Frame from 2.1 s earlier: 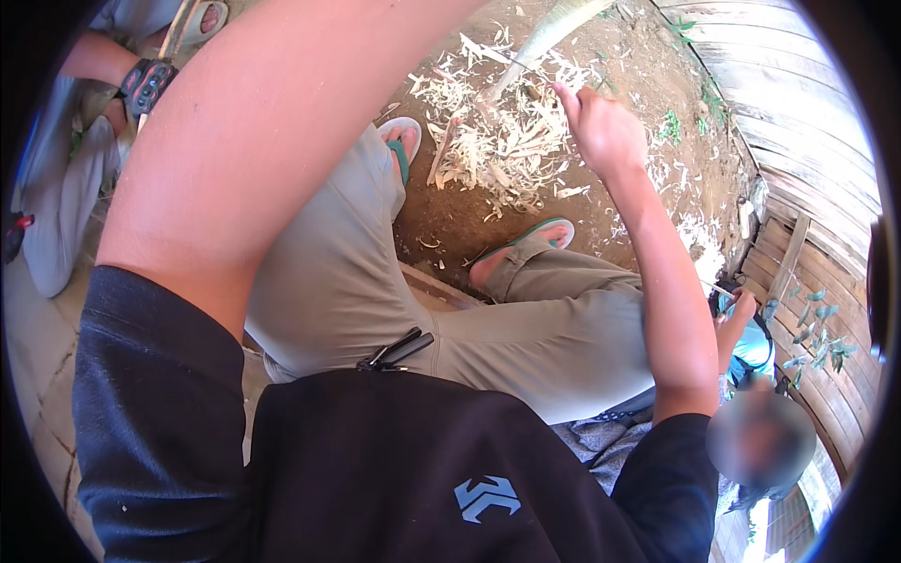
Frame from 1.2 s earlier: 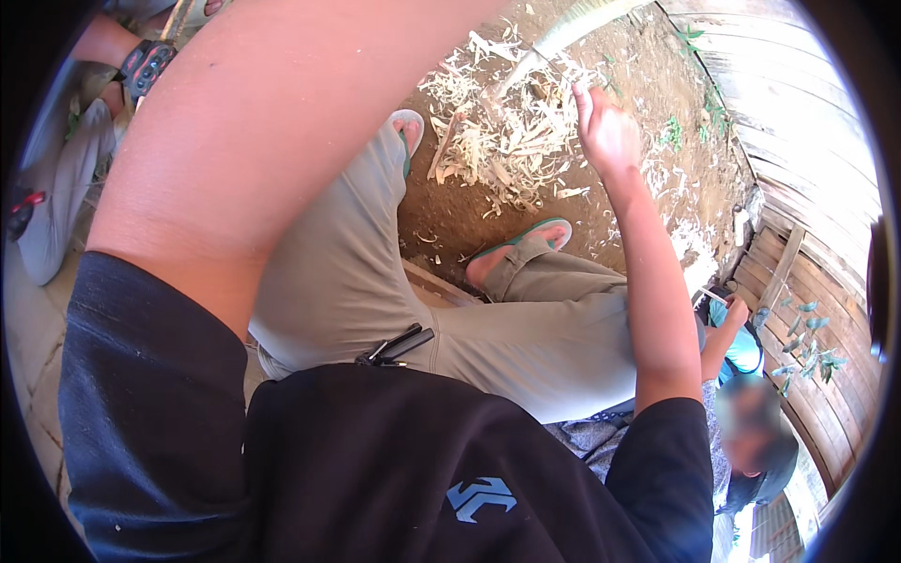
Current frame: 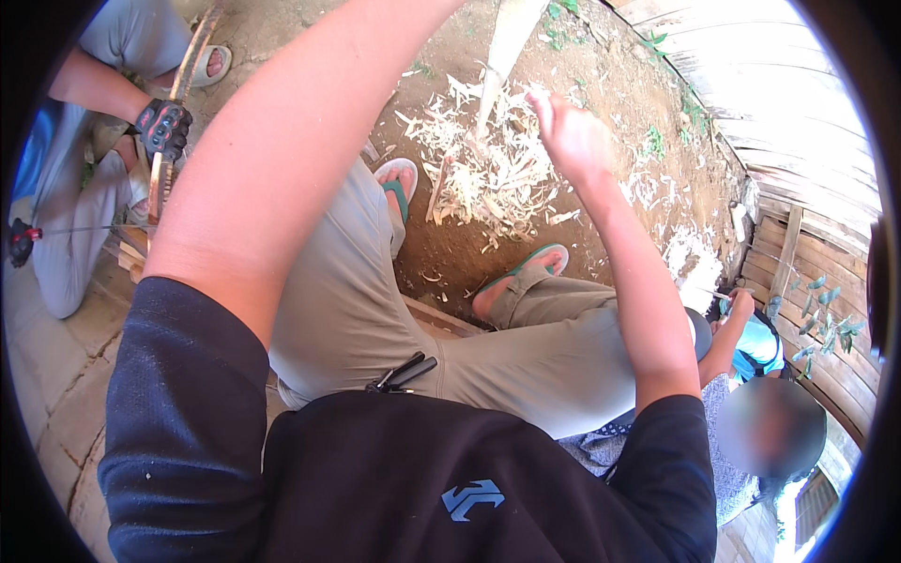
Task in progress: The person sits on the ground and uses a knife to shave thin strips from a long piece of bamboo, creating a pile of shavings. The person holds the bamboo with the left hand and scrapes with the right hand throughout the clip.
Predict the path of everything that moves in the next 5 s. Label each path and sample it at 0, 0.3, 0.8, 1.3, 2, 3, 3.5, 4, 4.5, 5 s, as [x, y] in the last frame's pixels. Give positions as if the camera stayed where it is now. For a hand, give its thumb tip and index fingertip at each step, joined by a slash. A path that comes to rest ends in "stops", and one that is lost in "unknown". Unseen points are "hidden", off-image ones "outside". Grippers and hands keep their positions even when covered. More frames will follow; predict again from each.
long tapered pale bamboo piece: [514, 31] [527, 22] [533, 15] [536, 19] [545, 17] [562, 45] [556, 50] [574, 54] [578, 41] [571, 32]
small thin-bladed knife: [512, 83] [505, 98] [496, 111] [509, 88] [503, 94] [505, 126] [526, 97] [519, 117] [532, 94] [513, 94]
right hand: [532, 96]/[549, 118] [518, 107]/[538, 128] [507, 119]/[526, 145] [524, 102]/[543, 125] [516, 106]/[534, 128] [519, 133]/[539, 155] [548, 105]/[556, 127] [535, 123]/[551, 138] [564, 103]/[577, 117] [539, 98]/[553, 116]

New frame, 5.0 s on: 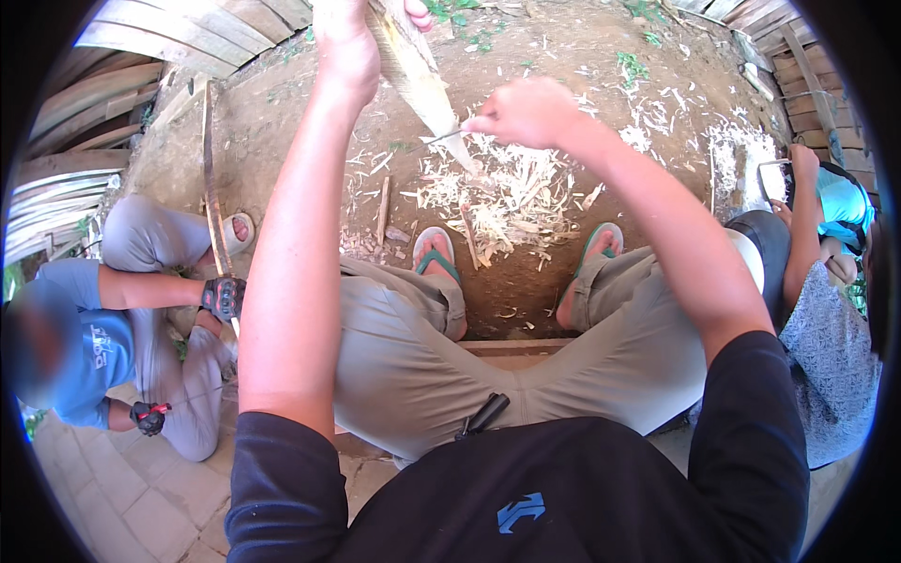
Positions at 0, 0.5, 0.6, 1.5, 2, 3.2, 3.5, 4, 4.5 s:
long tapered pale bamboo piece: [414, 70] [439, 83] [436, 80] [434, 69] [430, 74] [434, 88] stops
small thin-bladed knife: [450, 134] [476, 143] [472, 124] [471, 130] [468, 144] [455, 132] [463, 138] [454, 134] [472, 149]
right hand: [469, 124]/[501, 124] [495, 130]/[536, 133] [497, 114]/[528, 116] [497, 122]/[524, 125] [482, 141]/[517, 145] [475, 126]/[506, 130] [483, 132]/[520, 135] [474, 129]/[506, 136] [491, 141]/[520, 143]

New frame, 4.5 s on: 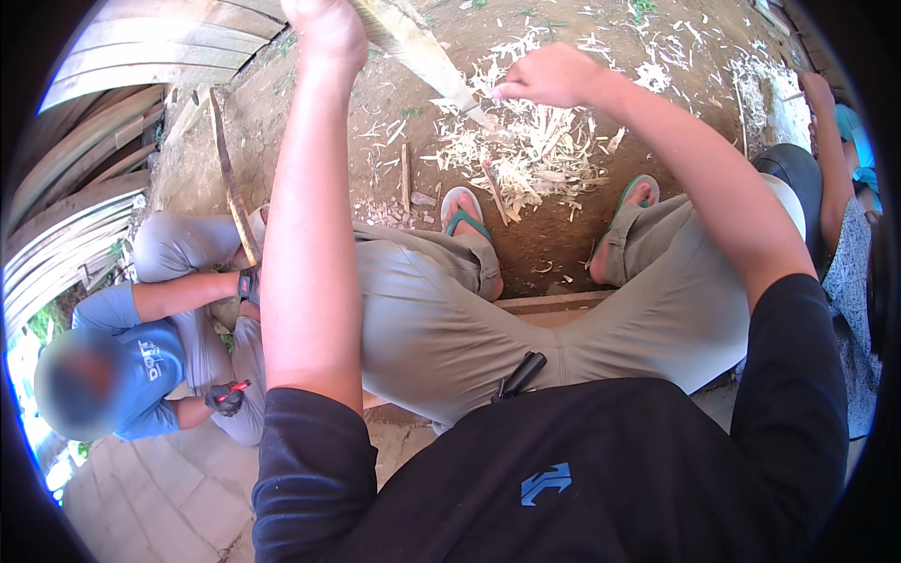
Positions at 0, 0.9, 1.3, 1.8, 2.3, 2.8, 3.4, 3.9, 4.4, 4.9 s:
long tapered pale bamboo piece: [412, 46] [426, 50] [420, 50] [430, 42] [421, 42] [421, 45] [434, 55] stops
small thin-bladed knife: [479, 104] [472, 86] [473, 98] [476, 78] [461, 92] [473, 87] [488, 100] stops
right hand: [495, 93]/[528, 92] [492, 73]/[511, 68] [484, 96]/[517, 90] [501, 67]/[515, 63] [480, 83]/[510, 81] [489, 76]/[516, 70] [501, 87]/[533, 81] stops

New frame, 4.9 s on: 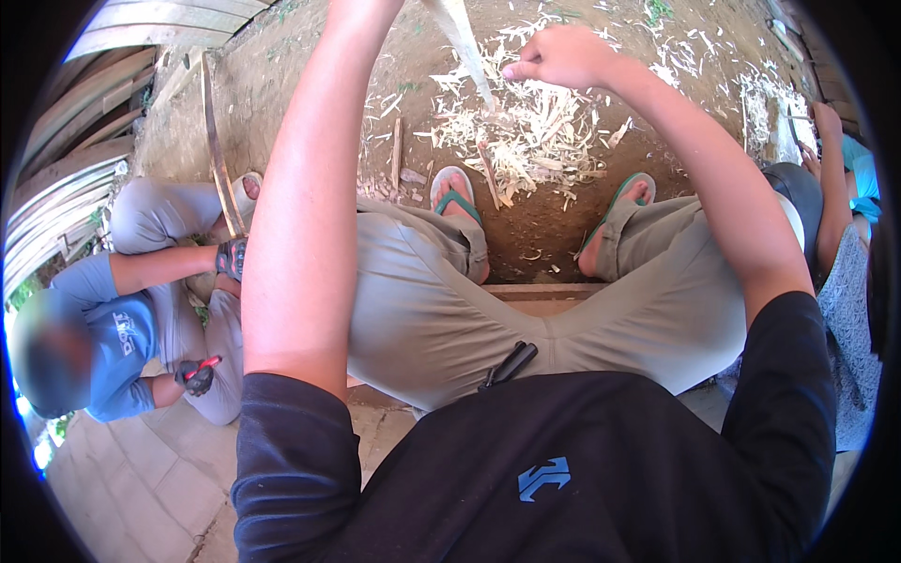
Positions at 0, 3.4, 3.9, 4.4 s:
long tapered pale bamboo piece: [456, 28] [459, 49] [458, 56] [458, 63]
small thin-bladed knife: [491, 79] [510, 76] [520, 68] [499, 71]
right hand: [508, 69]/[540, 69] [526, 74]/[554, 73] [536, 62]/[553, 64] [514, 69]/[540, 72]

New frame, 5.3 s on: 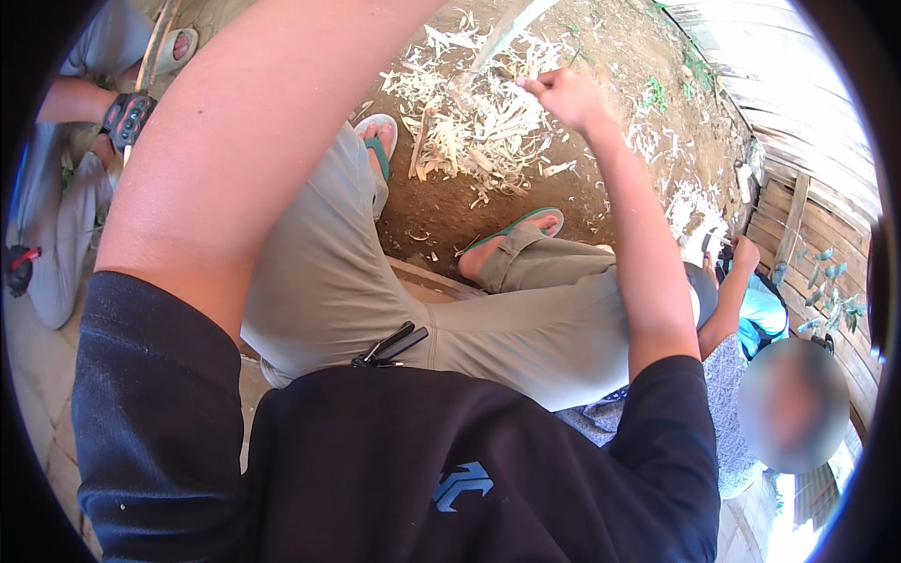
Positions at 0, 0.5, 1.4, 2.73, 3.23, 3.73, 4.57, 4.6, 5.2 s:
long tapered pale bamboo piece: [514, 18] [518, 11] outside outside outside outside outside outside outside
small thin-bladed knife: [500, 77] [532, 39] [503, 45] [518, 52] [520, 46] [505, 38] [491, 38] [490, 38] [495, 76]
right hand: [518, 82]/[537, 97] [559, 57]/[566, 71] [525, 48]/[537, 62] [538, 54]/[554, 75] [541, 56]/[556, 76] [531, 45]/[546, 66] [536, 40]/[551, 61] [535, 42]/[550, 63] [511, 79]/[533, 100]

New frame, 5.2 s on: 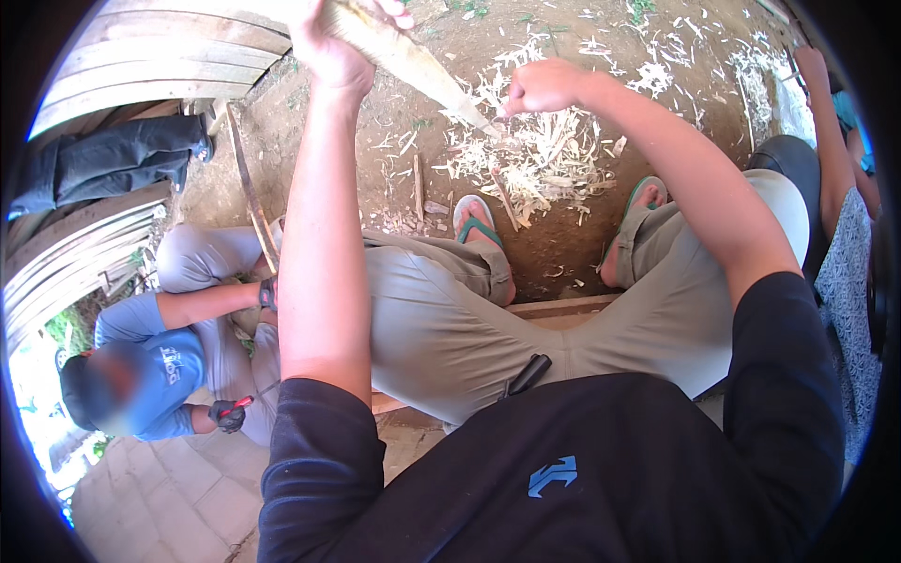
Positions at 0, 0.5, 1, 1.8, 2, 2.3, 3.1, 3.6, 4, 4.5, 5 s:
long tapered pale bamboo piece: [401, 56] [398, 62] [441, 49] [427, 89] [425, 86] [425, 78] [432, 73] [429, 64] [431, 63] [434, 69] [426, 66]
small thin-bladed knife: [493, 121] [471, 100] [512, 109] [511, 120] [486, 99] [479, 96] [480, 98] [463, 81] [466, 92] [478, 96] [469, 85]
left hand: [282, 5]/outside outside outside outside outside outside outside outside outside outside outside
right hand: [503, 114]/[535, 111] [485, 101]/[518, 101] [521, 103]/[549, 98] [511, 108]/[550, 103] [501, 95]/[551, 100] [488, 95]/[539, 96] [491, 98]/[537, 97] [487, 89]/[536, 90] [484, 94]/[532, 95] [485, 97]/[533, 98] [480, 91]/[530, 92]

